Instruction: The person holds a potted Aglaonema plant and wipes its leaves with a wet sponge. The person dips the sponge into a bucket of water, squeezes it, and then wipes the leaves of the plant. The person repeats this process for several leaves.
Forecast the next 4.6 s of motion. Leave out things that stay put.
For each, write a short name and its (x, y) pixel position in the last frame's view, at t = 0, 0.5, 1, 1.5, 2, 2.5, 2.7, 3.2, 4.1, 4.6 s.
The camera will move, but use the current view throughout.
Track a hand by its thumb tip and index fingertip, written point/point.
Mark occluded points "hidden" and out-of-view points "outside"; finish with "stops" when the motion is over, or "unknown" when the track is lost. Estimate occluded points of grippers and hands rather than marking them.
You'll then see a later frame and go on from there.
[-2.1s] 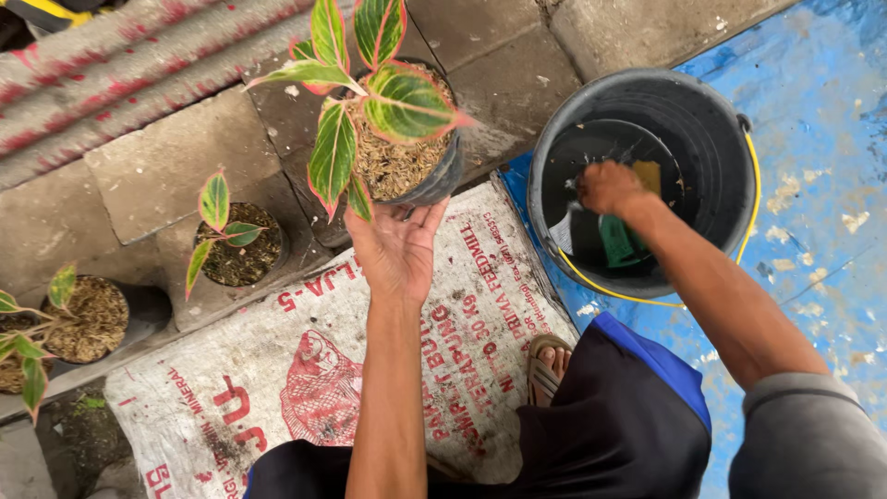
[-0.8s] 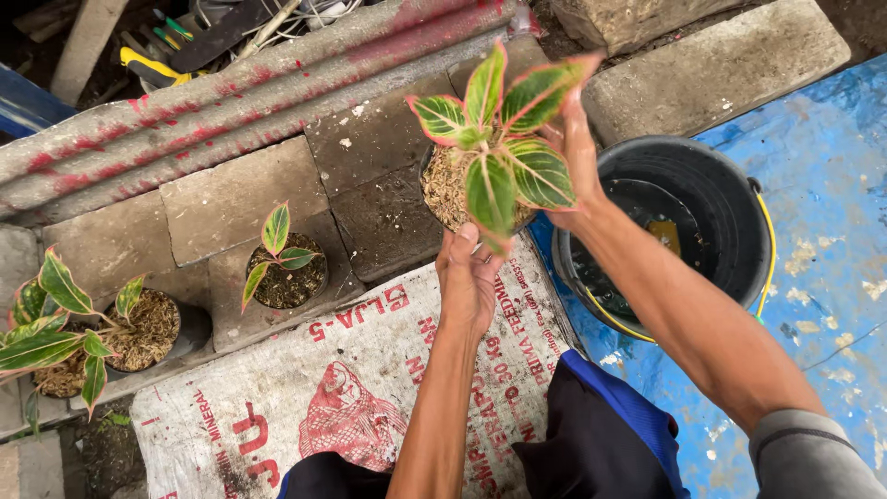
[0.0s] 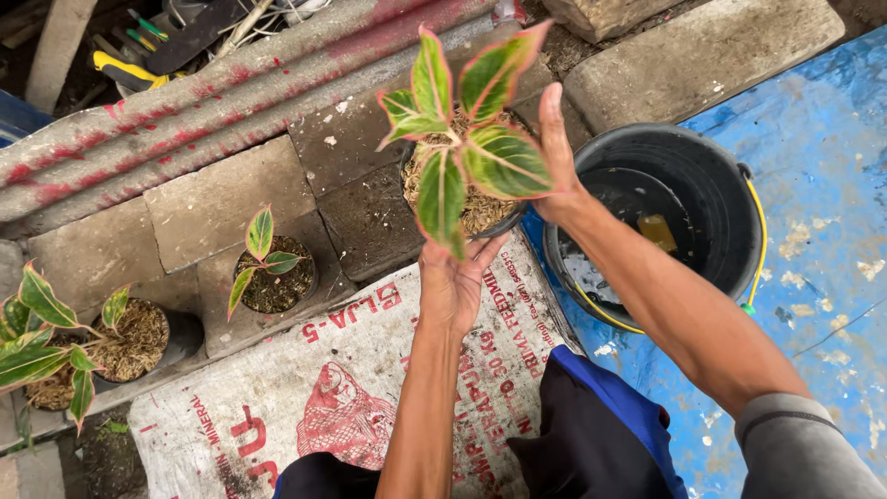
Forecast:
potted Aglaonema with pink-edged leaves: (466, 173) (458, 169) (459, 173) (460, 177) (476, 168) (476, 170) (487, 170) (469, 167) (478, 180) (459, 170)
left hand: (438, 236)/(456, 203) (408, 220)/(467, 200) (421, 223)/(459, 204) (429, 236)/(449, 207) (456, 228)/(451, 202) (485, 226)/(451, 194) (489, 233)/(458, 201) (445, 215)/(465, 203) (448, 236)/(470, 221) (424, 217)/(470, 201)
right hand: (562, 94)/(476, 123) (591, 202)/(598, 205) (542, 219)/(538, 171) (536, 83)/(460, 119) (563, 119)/(501, 111) (558, 172)/(535, 117) (589, 97)/(494, 97) (542, 183)/(541, 119) (556, 97)/(509, 116) (599, 226)/(598, 221)

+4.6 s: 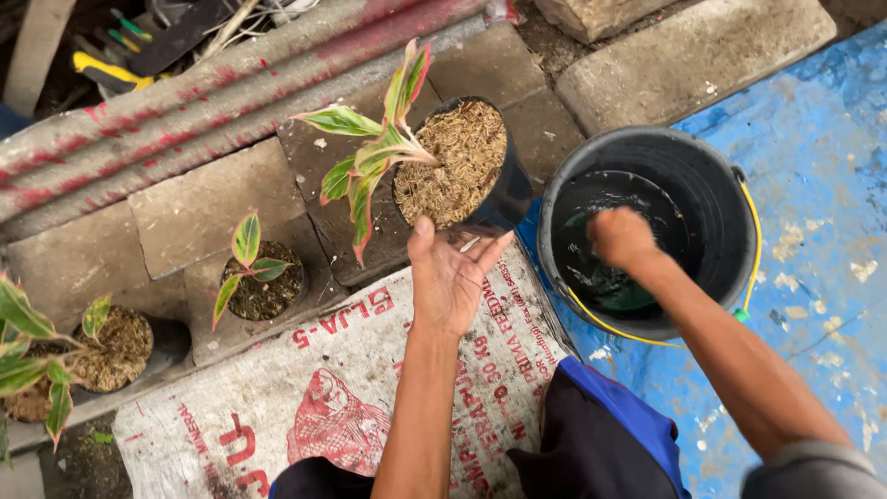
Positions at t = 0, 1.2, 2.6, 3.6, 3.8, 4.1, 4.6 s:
potted Aglaonema with pink-edged leaves: (456, 166) (471, 170) (488, 168) (494, 175) (469, 167) (463, 170) (484, 173)
left hand: (420, 215)/(467, 198) (462, 224)/(451, 189) (426, 220)/(454, 201) (467, 246)/(485, 203) (441, 227)/(468, 200) (429, 223)/(462, 193) (480, 228)/(477, 215)
right hand: (595, 226)/(595, 221) (558, 186)/(537, 129) (574, 109)/(503, 115) (551, 157)/(534, 168) (595, 210)/(588, 210) (598, 247)/(599, 243) (568, 121)/(524, 101)

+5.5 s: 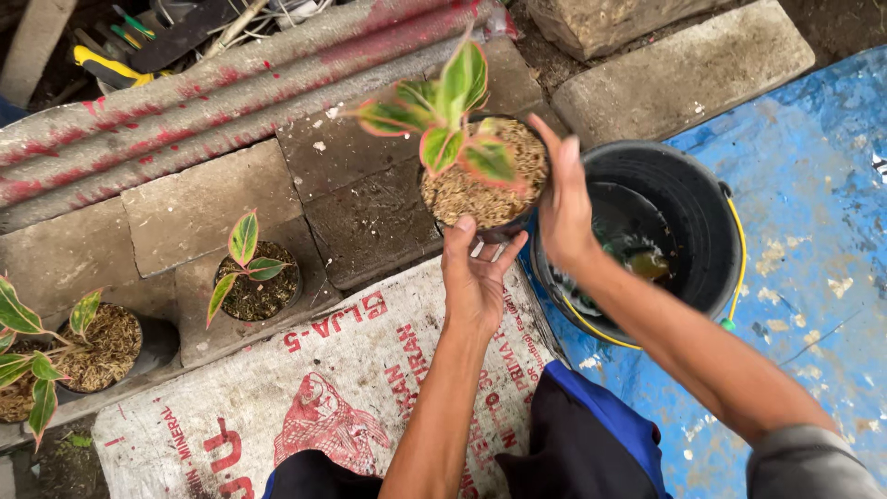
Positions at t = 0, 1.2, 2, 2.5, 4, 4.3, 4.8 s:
potted Aglaonema with pink-edged leaves: (482, 172) (494, 178) (484, 163) (507, 176) (485, 172) (491, 178) (476, 175)
left hand: (468, 225)/(471, 208) (467, 239)/(486, 219) (464, 220)/(476, 204) (478, 238)/(491, 208) (465, 227)/(480, 223) (434, 221)/(451, 198) (466, 230)/(465, 213)
right hand: (578, 147)/(527, 119) (610, 119)/(535, 77) (582, 144)/(528, 118) (606, 109)/(533, 96) (577, 93)/(503, 102) (585, 107)/(538, 98) (586, 184)/(535, 152)

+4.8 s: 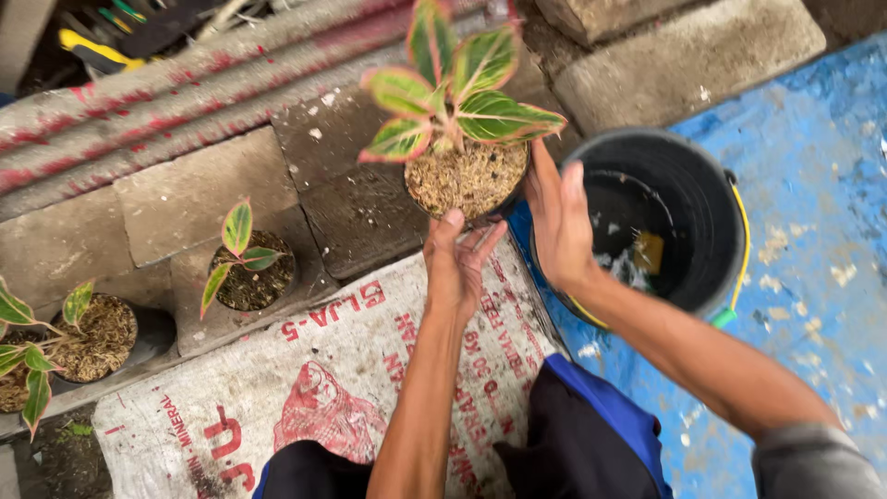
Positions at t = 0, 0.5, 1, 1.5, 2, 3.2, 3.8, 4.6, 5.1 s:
potted Aglaonema with pink-edged leaves: (467, 159) (478, 179) (452, 177) (413, 170) (416, 197) (381, 208) (463, 187) (446, 168) (456, 178)
left hand: (458, 216)/(458, 198) (450, 230)/(474, 200) (425, 218)/(448, 202) (398, 222)/(409, 204) (414, 235)/(415, 231) (384, 246)/(370, 233) (452, 237)/(448, 212) (428, 226)/(451, 201) (439, 233)/(458, 202)
right hand: (580, 168)/(528, 134) (528, 101)/(476, 128) (542, 139)/(495, 142) (599, 182)/(598, 179) (585, 217)/(588, 204) (603, 240)/(611, 219) (544, 146)/(509, 135) (600, 190)/(598, 199) (564, 115)/(496, 133)

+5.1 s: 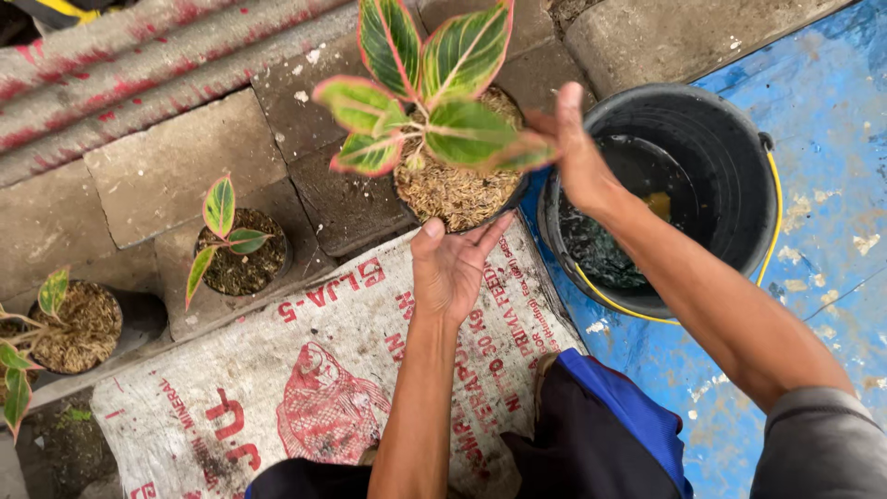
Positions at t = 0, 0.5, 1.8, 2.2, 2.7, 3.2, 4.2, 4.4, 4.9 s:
potted Aglaonema with pink-edged leaves: (457, 159) (448, 166) (391, 177) (400, 185) (387, 192) stops
yellow sponge: (658, 207) (658, 207) (658, 207) (609, 196) (533, 180) (437, 159) (465, 98) (618, 184) (645, 203)
left hand: (440, 225)/(459, 185) (435, 216)/(458, 193) (394, 220)/(384, 204) (394, 221)/(373, 205) (447, 238)/(431, 229) (394, 197)/(402, 172) (373, 195)/(381, 164) (378, 240)/(377, 231) (385, 209)/(386, 198)
right hand: (582, 87)/(501, 105) (600, 192)/(601, 185) (654, 193)/(656, 200) (642, 249)/(633, 206) (646, 208)/(647, 204) (446, 183)/(418, 131) (470, 113)/(487, 95) (617, 202)/(611, 179) (647, 221)/(641, 212)

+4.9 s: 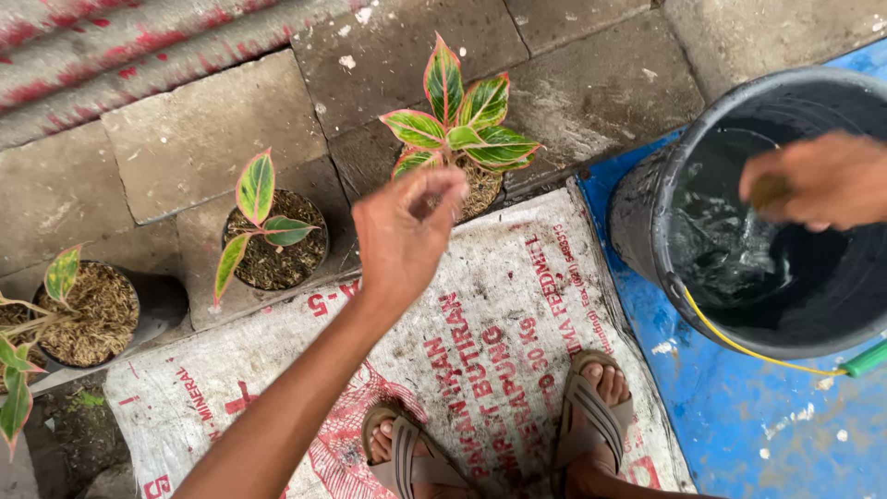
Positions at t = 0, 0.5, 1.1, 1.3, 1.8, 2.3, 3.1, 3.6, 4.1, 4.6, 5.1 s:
potted Aglaonema with pink-edged leaves: (460, 164) (460, 164) (460, 164) (460, 164) (460, 164) (436, 152) (430, 147) stops
yellow sponge: (771, 193) (446, 90) (458, 86) (462, 85) hidden hidden (498, 161) (519, 203) (495, 198) (458, 149) (439, 180)
left hand: (458, 189)/(459, 174) (452, 130)/(461, 120) (436, 122)/(446, 109) (433, 145)/(436, 139) (429, 246)/(415, 223) (403, 186)/(385, 169) (467, 200)/(460, 171) (445, 165)/(445, 153) (438, 192)/(425, 148) (446, 184)/(432, 163) (444, 186)/(438, 165)
right hand: (764, 214)/(753, 202) (432, 65)/(443, 66) (390, 40)/(424, 35) (441, 48)/(463, 55) (529, 136)/(508, 123) (498, 188)/(498, 177) (491, 170)/(444, 152) (517, 224)/(496, 212) (515, 214)/(486, 200) (458, 168)/(442, 132) (461, 180)/(441, 167)

